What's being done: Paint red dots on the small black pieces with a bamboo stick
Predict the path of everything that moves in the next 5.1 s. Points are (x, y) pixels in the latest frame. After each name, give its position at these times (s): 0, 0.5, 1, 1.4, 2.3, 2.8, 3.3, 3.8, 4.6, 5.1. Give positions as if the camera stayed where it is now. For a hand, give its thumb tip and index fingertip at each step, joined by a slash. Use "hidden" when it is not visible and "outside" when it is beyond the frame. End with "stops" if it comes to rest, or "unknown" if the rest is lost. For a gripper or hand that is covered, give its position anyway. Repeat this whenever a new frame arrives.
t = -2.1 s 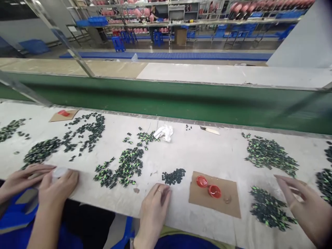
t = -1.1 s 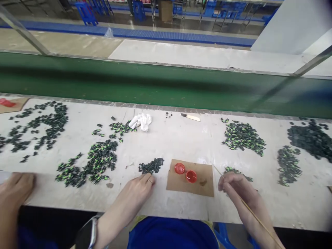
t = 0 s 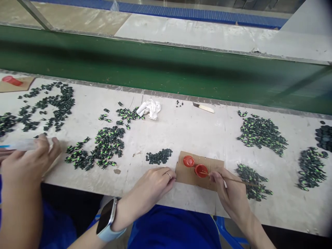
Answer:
bamboo stick: (233, 180) (229, 181) (256, 201) (255, 201) (254, 182) (254, 177) (257, 189) (258, 222) (262, 225) (268, 183)
small black piece: hidden (165, 187) (192, 187) (196, 190) (186, 184) (185, 196) (194, 204) (210, 216) (216, 222) (236, 169)
green and black figurine: hidden hidden hidden hidden hidden (240, 166) (234, 169) (221, 219) (222, 223) (240, 171)
left hand: (173, 179)/(174, 185) (171, 185)/(176, 187) (195, 186)/(191, 190) (200, 189)/(194, 193) (184, 182)/(184, 186) (185, 193)/(183, 199) (191, 201)/(193, 206) (200, 211)/(209, 217) (201, 215)/(211, 225) (172, 176)/(177, 175)
right hand: (213, 171)/(210, 179) (212, 174)/(208, 185) (251, 192)/(233, 200) (241, 190)/(230, 202) unknown

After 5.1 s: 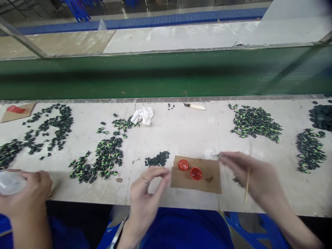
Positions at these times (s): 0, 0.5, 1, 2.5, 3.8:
bamboo stick: (258, 170) (263, 153) (270, 185) (246, 183) (305, 209)
small black piece: (224, 160) (234, 139) stops
green and black figurine: (228, 162) (238, 140) stops
small black piece: hidden hidden hidden (185, 184) (178, 182)
left hand: (168, 177)/(171, 175) (156, 168)/(159, 168) (153, 171)/(157, 172) (186, 183)/(185, 186) (178, 181)/(179, 185)

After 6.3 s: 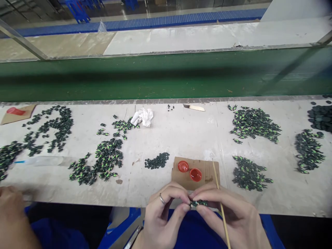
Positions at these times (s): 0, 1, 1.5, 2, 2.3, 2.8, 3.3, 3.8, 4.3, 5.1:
bamboo stick: (222, 206) (263, 170) (260, 189) (257, 187) (255, 187) (224, 182) (227, 178) (250, 202) (248, 206) (255, 160)
small black piece: (190, 205) (235, 146) stops
green and black figurine: (198, 203) (238, 145) stops
small black piece: hidden hidden hidden hidden hidden hidden hidden (184, 187) (185, 188) (174, 188)
left hand: (187, 203)/(191, 208) (155, 172)/(159, 173) (154, 174)/(157, 176) (152, 174)/(161, 174) (157, 161)/(161, 162) (160, 175)/(166, 176) (174, 178)/(176, 182) (186, 185)/(188, 189) (185, 186)/(186, 191) (178, 190)/(176, 192)
right hand: (194, 212)/(191, 203) (254, 157)/(243, 159) (236, 168)/(237, 165) (229, 173)/(227, 174) (228, 173)/(226, 175) (206, 176)/(204, 181) (210, 175)/(206, 181) (240, 193)/(225, 200) (228, 199)/(217, 204) (242, 162)/(240, 159)

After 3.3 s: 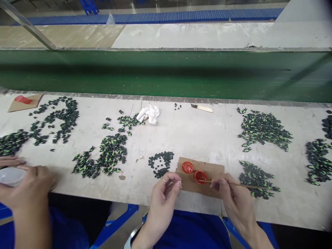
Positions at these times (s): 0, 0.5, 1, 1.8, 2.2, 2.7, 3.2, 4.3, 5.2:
bamboo stick: (236, 185) (266, 214) (264, 219) (266, 168) (259, 163) (249, 207) (244, 208) (237, 207) (254, 220)
small black piece: hidden (191, 191) (192, 191) (182, 191) (184, 201) (195, 205) (199, 209) (201, 200) (205, 215)
green and black figurine: hidden hidden hidden hidden hidden (218, 214) (212, 211) (204, 201) (214, 217)
left hand: (179, 179)/(181, 184) (194, 189)/(194, 193) (193, 189)/(193, 194) (186, 193)/(183, 194) (186, 201)/(184, 205) (196, 203)/(198, 206) (203, 204)/(201, 209) (206, 200)/(201, 198) (206, 214)/(208, 217)
right hand: (218, 179)/(212, 185) (253, 203)/(237, 208) (241, 208)/(229, 213) (252, 169)/(249, 165) (245, 164)/(244, 163) (218, 225)/(216, 211) (214, 220)/(211, 209) (216, 209)/(205, 210) (214, 218)/(217, 213)

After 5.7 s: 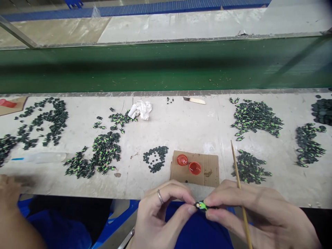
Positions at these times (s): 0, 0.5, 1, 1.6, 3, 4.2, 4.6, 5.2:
bamboo stick: (241, 197) hidden hidden (251, 130) (221, 174) (232, 172) (245, 169) (260, 201)
small black piece: (196, 205) (201, 214) (198, 205) (229, 130) hidden hidden hidden hidden
green and black figurine: (203, 206) (207, 216) (204, 207) (232, 130) hidden hidden hidden hidden
small black piece: hidden hidden hidden (186, 181) hidden (182, 172) (185, 176) (193, 190)
left hand: (195, 202)/(197, 208) (195, 209)/(213, 216) (191, 203)/(207, 211) (178, 184)/(182, 185) (184, 184)/(189, 189) (179, 174)/(184, 175) (185, 174)/(185, 176) (194, 190)/(191, 191)

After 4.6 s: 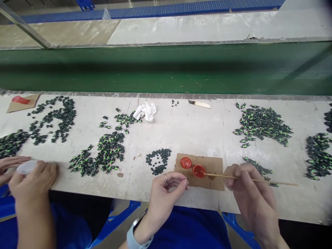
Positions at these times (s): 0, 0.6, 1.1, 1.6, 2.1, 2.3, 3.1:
bamboo stick: (251, 180) (269, 217) (272, 217) (285, 238) (276, 173) (275, 162) (262, 161)
small black piece: (187, 181) (196, 199) (198, 199) (199, 201) (181, 186) (174, 197) (181, 202)
left hand: (187, 179)/(187, 181) (197, 198)/(194, 199) (197, 200)/(196, 200) (201, 202)/(198, 203) (181, 185)/(180, 186) (175, 196)/(174, 197) (183, 201)/(182, 203)
right hand: (241, 173)/(235, 181) (264, 211)/(245, 213) (260, 208)/(245, 214) (259, 228)/(241, 231) unknown

